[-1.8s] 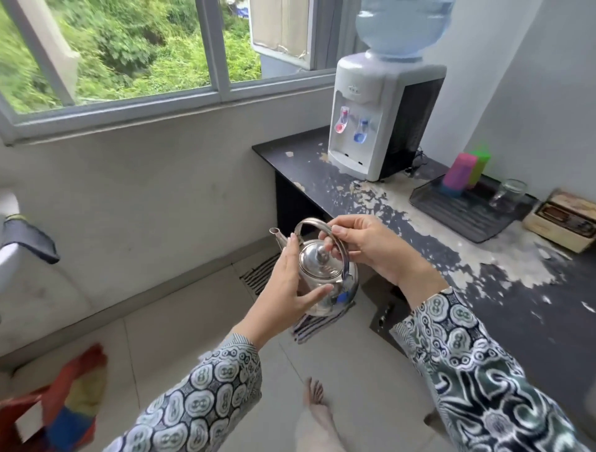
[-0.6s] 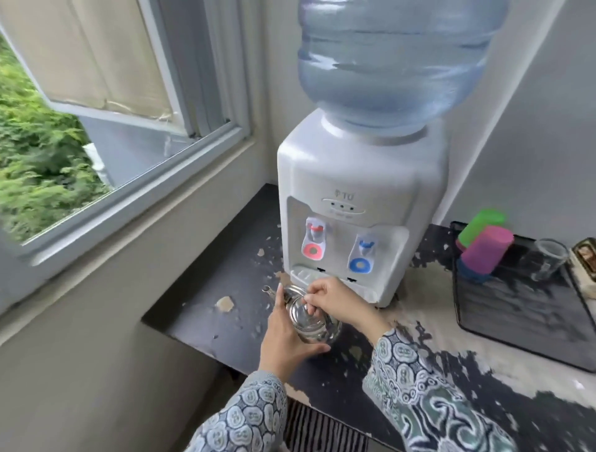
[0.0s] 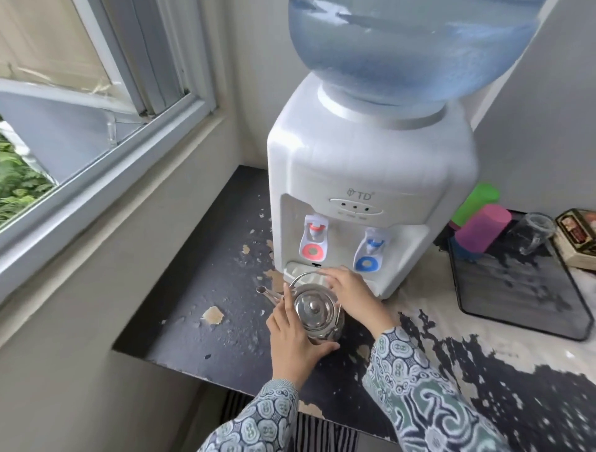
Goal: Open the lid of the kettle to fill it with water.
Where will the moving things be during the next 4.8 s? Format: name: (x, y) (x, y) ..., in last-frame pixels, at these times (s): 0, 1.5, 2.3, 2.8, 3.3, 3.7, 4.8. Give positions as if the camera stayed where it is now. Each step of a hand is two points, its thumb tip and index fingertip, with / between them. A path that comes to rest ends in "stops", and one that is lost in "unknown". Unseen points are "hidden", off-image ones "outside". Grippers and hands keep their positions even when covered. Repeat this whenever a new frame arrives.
stainless steel kettle: (315, 313) (316, 315) (312, 315) (314, 317) (301, 322) (302, 330) (315, 281)
round steel kettle lid: (314, 307) (314, 313) (343, 300) (365, 345) (375, 338) stops
left hand: (342, 347)/(288, 285) (331, 319)/(297, 296) (328, 324)/(296, 295) (324, 331)/(304, 291) (288, 330)/(311, 293) (307, 327)/(303, 309) (325, 307)/(304, 253)
right hand: (326, 279)/(314, 275) (304, 293)/(316, 298) (345, 290)/(346, 304) (353, 320)/(361, 322) (322, 298)/(318, 297) (307, 337)/(311, 332) (327, 286)/(324, 298)

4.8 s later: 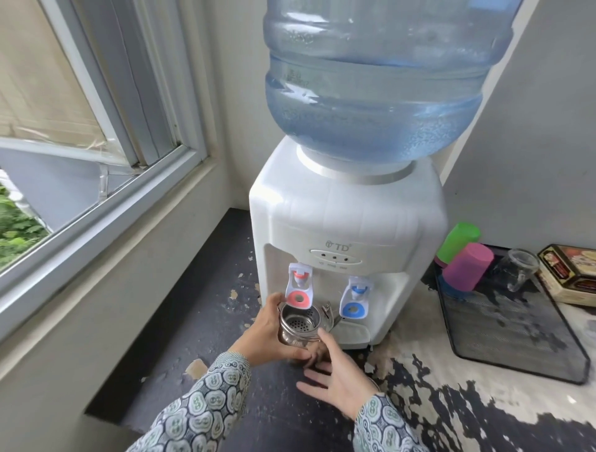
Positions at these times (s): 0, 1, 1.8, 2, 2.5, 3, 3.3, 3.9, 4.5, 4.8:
left hand: (312, 357)/(290, 299) (303, 352)/(295, 293) (305, 353)/(295, 289) (305, 350)/(295, 291) (302, 341)/(277, 291) (320, 332)/(282, 286) stops
right hand: (314, 334)/(312, 347) (303, 288)/(304, 309) (303, 338)/(308, 319) (296, 360)/(309, 320) (291, 362)/(307, 313) (292, 351)/(305, 305) (300, 350)/(315, 307) (318, 309)/(312, 297) (319, 300)/(314, 281) (314, 285)/(318, 292)

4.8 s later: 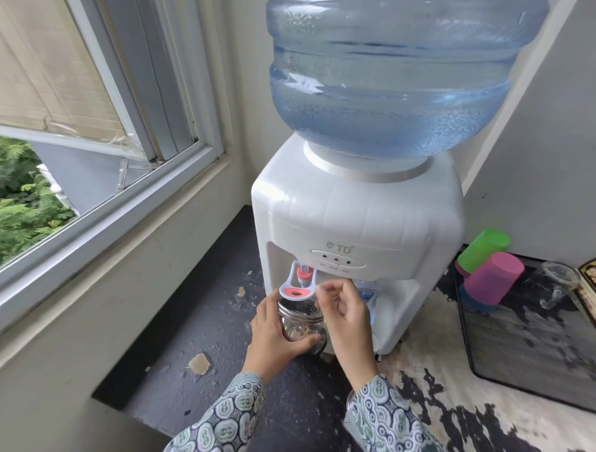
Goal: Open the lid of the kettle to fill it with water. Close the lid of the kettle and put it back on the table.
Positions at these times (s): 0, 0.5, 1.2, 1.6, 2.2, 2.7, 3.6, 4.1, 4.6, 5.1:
stainless steel kettle: (302, 324) (300, 324) (299, 325) (300, 330) (301, 327) (301, 345) (302, 382) (302, 381) (294, 385) (295, 387)
round steel kettle lid: (375, 401) (375, 401) (375, 401) (375, 401) (375, 401) (375, 401) (363, 413) (384, 358) (293, 382) (293, 385)
red dispenser tap lever: (297, 292) (295, 293) (295, 298) (299, 310) (299, 304) stops
left hand: (322, 338)/(287, 288) (322, 339)/(288, 291) (320, 340)/(287, 289) (322, 345)/(288, 292) (323, 353)/(282, 296) (322, 379)/(282, 318) (319, 427)/(286, 353) (319, 429)/(286, 353) (320, 421)/(283, 352) (316, 424)/(284, 355)
right hand: (314, 288)/(317, 297) (306, 281)/(308, 306) (303, 290)/(308, 307) (307, 305)/(312, 315) (318, 337)/(335, 333) (317, 354)/(330, 339) (360, 409)/(361, 394) (392, 355)/(391, 344) (291, 382)/(287, 370) (294, 384)/(285, 361)

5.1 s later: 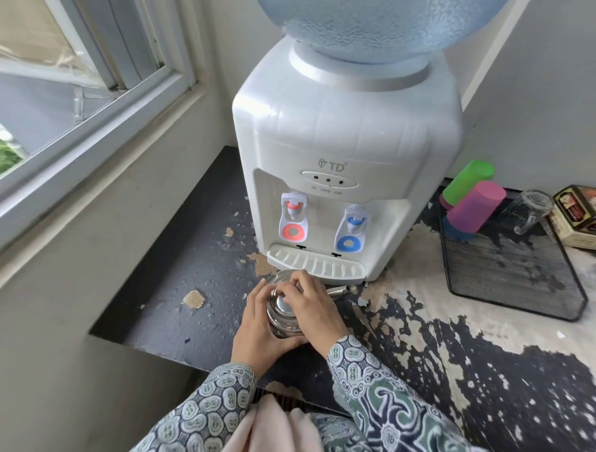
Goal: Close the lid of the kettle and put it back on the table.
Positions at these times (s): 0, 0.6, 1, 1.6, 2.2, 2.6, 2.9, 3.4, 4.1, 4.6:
stainless steel kettle: (289, 309) (287, 310) (290, 309) (297, 313) outside outside hidden hidden hidden hidden
round steel kettle lid: (288, 303) (287, 301) (290, 302) (299, 307) outside outside hidden hidden hidden hidden
left hand: (310, 337)/(277, 283) (302, 337)/(280, 280) (290, 301)/(277, 282) (274, 285)/(282, 292) (341, 396)/outside outside unknown
right hand: (287, 308)/(278, 288) (284, 310)/(278, 277) (288, 302)/(291, 292) (303, 290)/(322, 300) (415, 401)/(419, 407) outside unknown

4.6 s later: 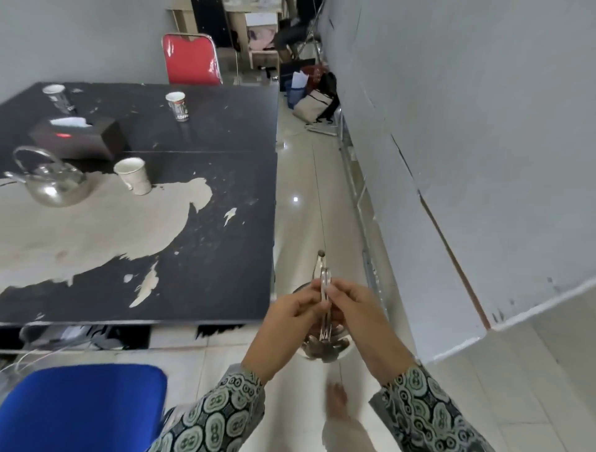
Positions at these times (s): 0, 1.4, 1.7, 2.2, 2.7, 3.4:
stainless steel kettle: (323, 322) (268, 67) (250, 46) (189, 4) (150, 33) (140, 76)
round steel kettle lid: hidden (264, 65) (246, 44) outside (144, 27) (136, 74)
left hand: (327, 302)/(335, 308) (275, 90)/(266, 67) (259, 71)/(241, 51) (199, 31)/(179, 3) (159, 51)/(134, 28) (146, 95)/(133, 89)
right hand: (326, 286)/(308, 288) (261, 55)/(251, 57) (238, 32)/(227, 34) outside (131, 6)/(120, 10) (125, 67)/(120, 72)

